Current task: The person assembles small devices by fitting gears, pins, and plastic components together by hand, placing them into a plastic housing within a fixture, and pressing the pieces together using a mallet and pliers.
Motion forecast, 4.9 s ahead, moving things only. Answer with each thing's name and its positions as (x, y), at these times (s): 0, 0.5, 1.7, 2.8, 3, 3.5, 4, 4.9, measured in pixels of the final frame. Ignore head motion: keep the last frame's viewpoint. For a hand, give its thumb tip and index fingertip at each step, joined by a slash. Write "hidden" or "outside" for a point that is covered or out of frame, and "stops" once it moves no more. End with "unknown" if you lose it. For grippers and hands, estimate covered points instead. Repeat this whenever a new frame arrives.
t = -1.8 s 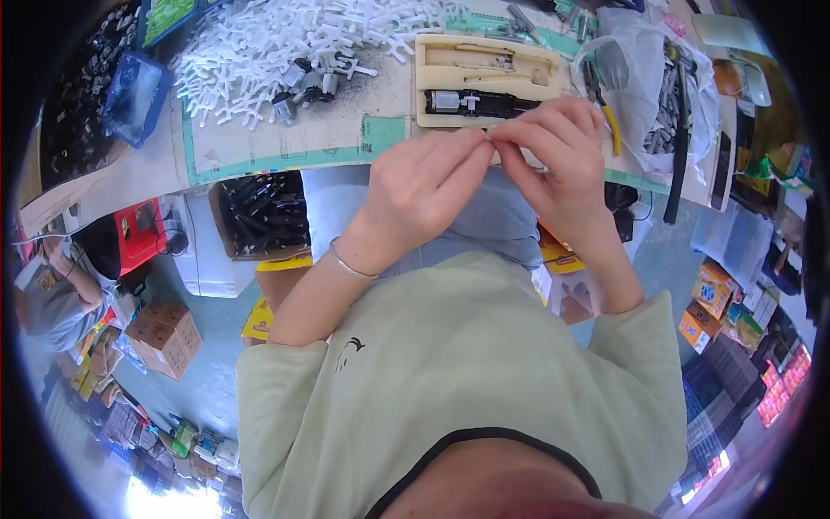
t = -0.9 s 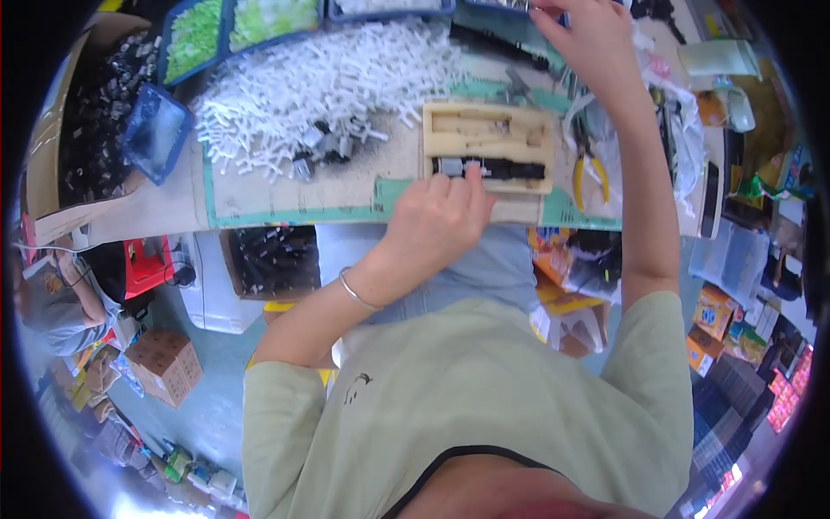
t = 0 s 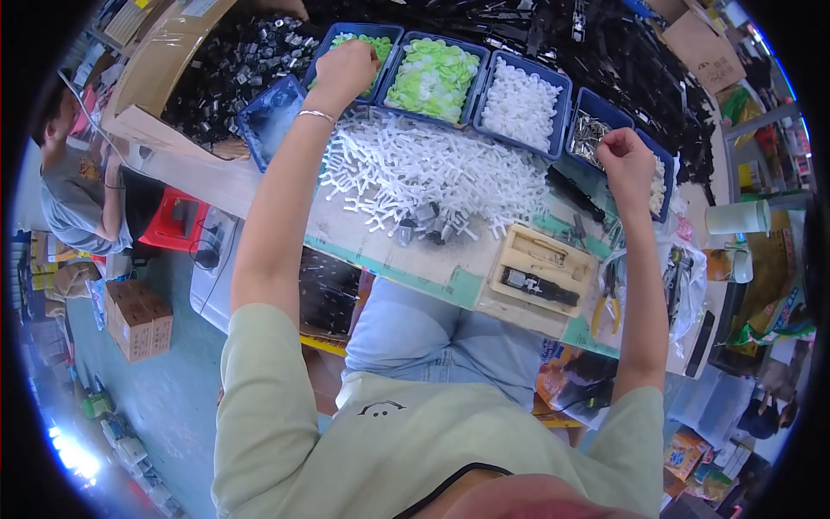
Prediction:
green gear: hidden hidden (538, 262) (545, 288) stops
metal pin: (600, 141) (578, 152) (534, 259) (546, 291) (546, 290) (545, 291) hidden hidden
gray plastic shaft piece: hidden hidden hidden hidden hidden (608, 241) (590, 218) (605, 214)
left hand: (378, 61)/(372, 58) (378, 56)/(374, 54) (532, 270)/(532, 233) (521, 311)/(542, 298) (524, 314)/(543, 301) (468, 243)/(477, 234) (441, 213)/(448, 194) (291, 125)/(292, 118)
right hand: (603, 145)/(605, 141) (584, 151)/(587, 150) (544, 271)/(552, 262) (562, 294)/(561, 282) (560, 295)/(555, 280) (607, 251)/(607, 240) (587, 231)/(590, 221) (599, 222)/(606, 205)

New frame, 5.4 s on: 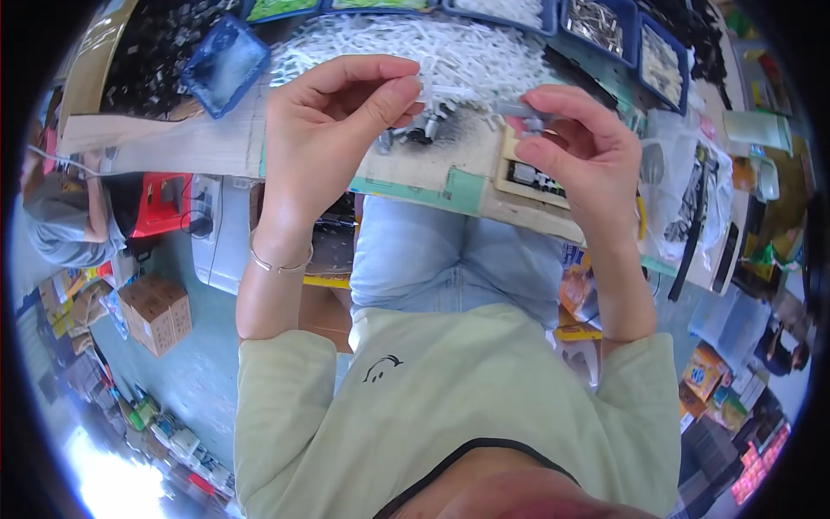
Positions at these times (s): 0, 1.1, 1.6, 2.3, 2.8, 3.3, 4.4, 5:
gray plastic shaft piece: (521, 114) (580, 189) (578, 189) (569, 188) (569, 188) (569, 188) hidden hidden
black housing cover: hidden hidden hidden hidden hidden outside (575, 196) (576, 191)
mallet with black handle: (698, 221) (698, 221) (698, 221) (698, 221) (698, 221) (698, 221) (707, 196) (644, 251)
left hand: (408, 87)/(413, 69) (538, 205)/(554, 192) (545, 200)/(562, 184) outside outside outside (538, 193)/(558, 183) (548, 194)/(558, 182)
right hand: (519, 148)/(527, 101) (593, 217)/(602, 197) (591, 210)/(597, 195) (607, 188)/(624, 174) (597, 172)/(607, 151) (540, 66)/(523, 43) (705, 175)/(711, 168) (634, 219)/(633, 202)

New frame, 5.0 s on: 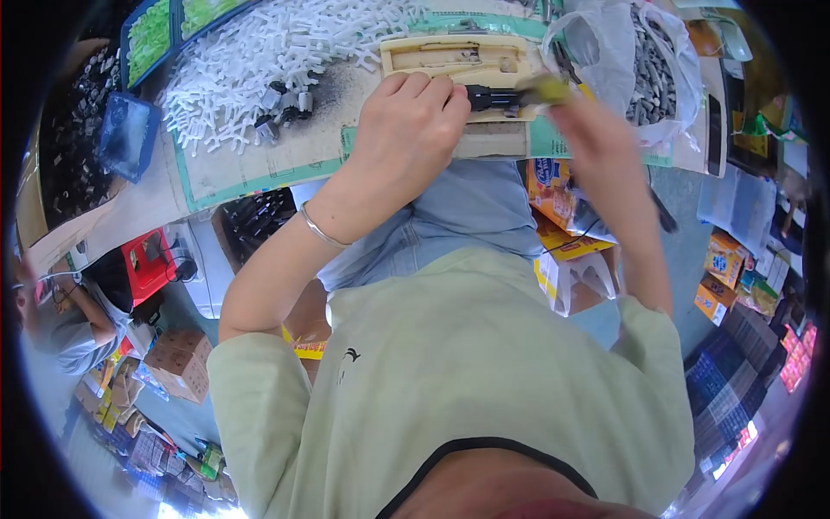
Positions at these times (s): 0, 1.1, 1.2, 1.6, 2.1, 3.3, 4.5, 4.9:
black plastic housing: (475, 104) (475, 104) (475, 104) (475, 104) hidden (477, 100) (435, 95) (382, 131)
black housing cover: (475, 97) (447, 104) (447, 104) (447, 104) hidden (485, 96) (421, 101) (368, 139)
mallet with black handle: (599, 143) (533, 102) (546, 88) (523, 128) (482, 101) (657, 67) (662, 94) (662, 94)
yellow-handled pliers: (571, 75) (571, 75) (571, 75) (571, 75) (571, 75) (571, 75) (502, 146) (573, 83)
left hand: (452, 114)/(456, 96) (459, 165)/(467, 147) (459, 169)/(462, 156) (457, 175)/(457, 166) (459, 175)/(458, 166) (465, 114)/(474, 75) (432, 111)/(423, 74) (324, 58)/(368, 55)
right hand: (566, 106)/(560, 87) (480, 85)/(477, 71) (478, 69)/(478, 54) (453, 120)/(451, 102) (396, 101)/(390, 80) (641, 39)/(651, 30) (483, 184)/(510, 179) (556, 102)/(572, 108)

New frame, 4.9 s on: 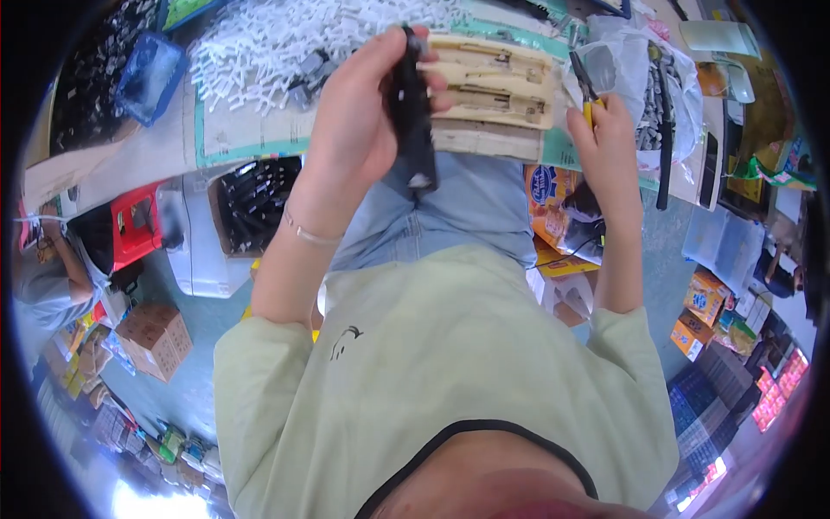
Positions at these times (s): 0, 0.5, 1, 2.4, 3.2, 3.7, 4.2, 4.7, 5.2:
black plastic housing: (412, 114) (402, 152) (247, 225) hidden hidden hidden hidden hidden hidden
black housing cover: (412, 110) (400, 153) (247, 225) hidden hidden hidden hidden hidden hidden
black plastic housing: (521, 5) (521, 5) (521, 5) outside (473, 98) (476, 97) (485, 99) stops
left hand: (387, 30)/(423, 38) (339, 75)/(375, 77) (252, 228)/(258, 228) (315, 200)/(310, 199) (308, 102)/(294, 75) (299, 87)/(282, 76) (435, 104)/(439, 86) (446, 109)/(453, 88) unknown
right hand: (573, 115)/(585, 123) (425, 217)/(425, 169) (437, 134)/(435, 114) outside (503, 108)/(516, 105) (502, 119)/(517, 107) (499, 119)/(515, 112) (494, 117)/(511, 111) (492, 120)/(505, 106)

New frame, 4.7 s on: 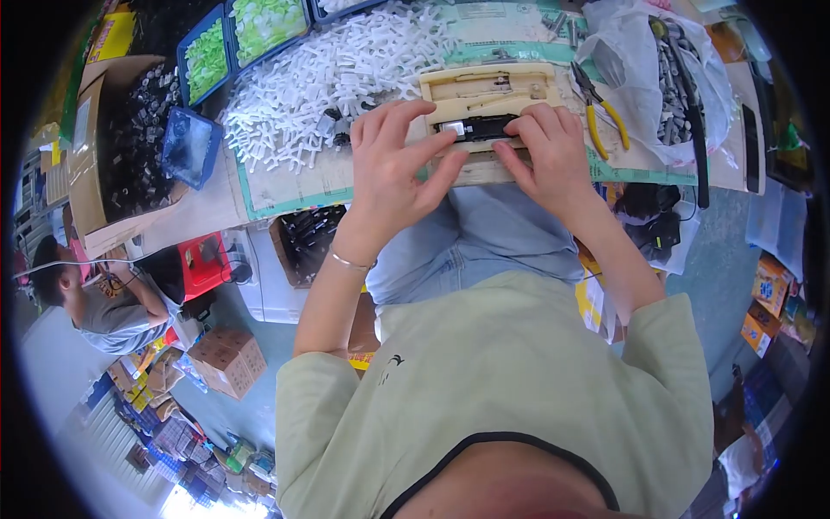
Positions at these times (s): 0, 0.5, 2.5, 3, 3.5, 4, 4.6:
white gear: hidden hidden hidden hidden hidden (426, 51) (471, 174)
metal pin: hidden hidden hidden hidden hidden (426, 42) (472, 180)
right hand: (501, 146)/(517, 136) (503, 147)/(512, 131) (512, 149)/(524, 117) outside outside (443, 36)/(486, 25) (487, 172)/(494, 161)

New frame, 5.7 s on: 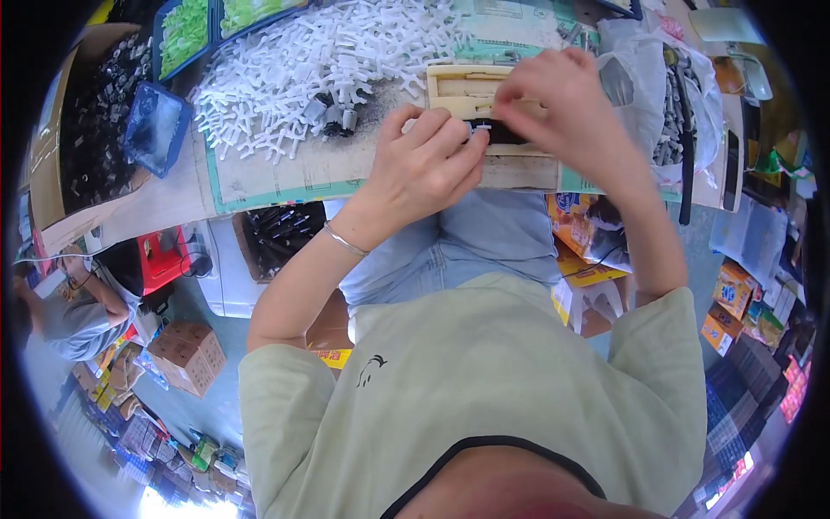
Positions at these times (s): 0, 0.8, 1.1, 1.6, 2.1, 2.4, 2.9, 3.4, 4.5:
pale translucent gear: hidden hidden hidden (447, 55) (482, 140) (490, 173) (494, 133) stops
metal pin: hidden hidden outside (459, 55) (487, 140) (495, 176) (499, 134) (499, 135) hidden
left hand: (473, 153)/(480, 138) outside outside (419, 49)/(426, 48) (480, 153)/(452, 102) (486, 193)/(482, 133) (493, 191)/(498, 153) (497, 191)/(499, 147) (181, 62)/(175, 56)
right hand: (509, 108)/(515, 103) outside outside (472, 75)/(495, 73) (512, 161)/(506, 141) (510, 190)/(505, 184) (512, 141)/(515, 134) (517, 136)/(509, 123) outside

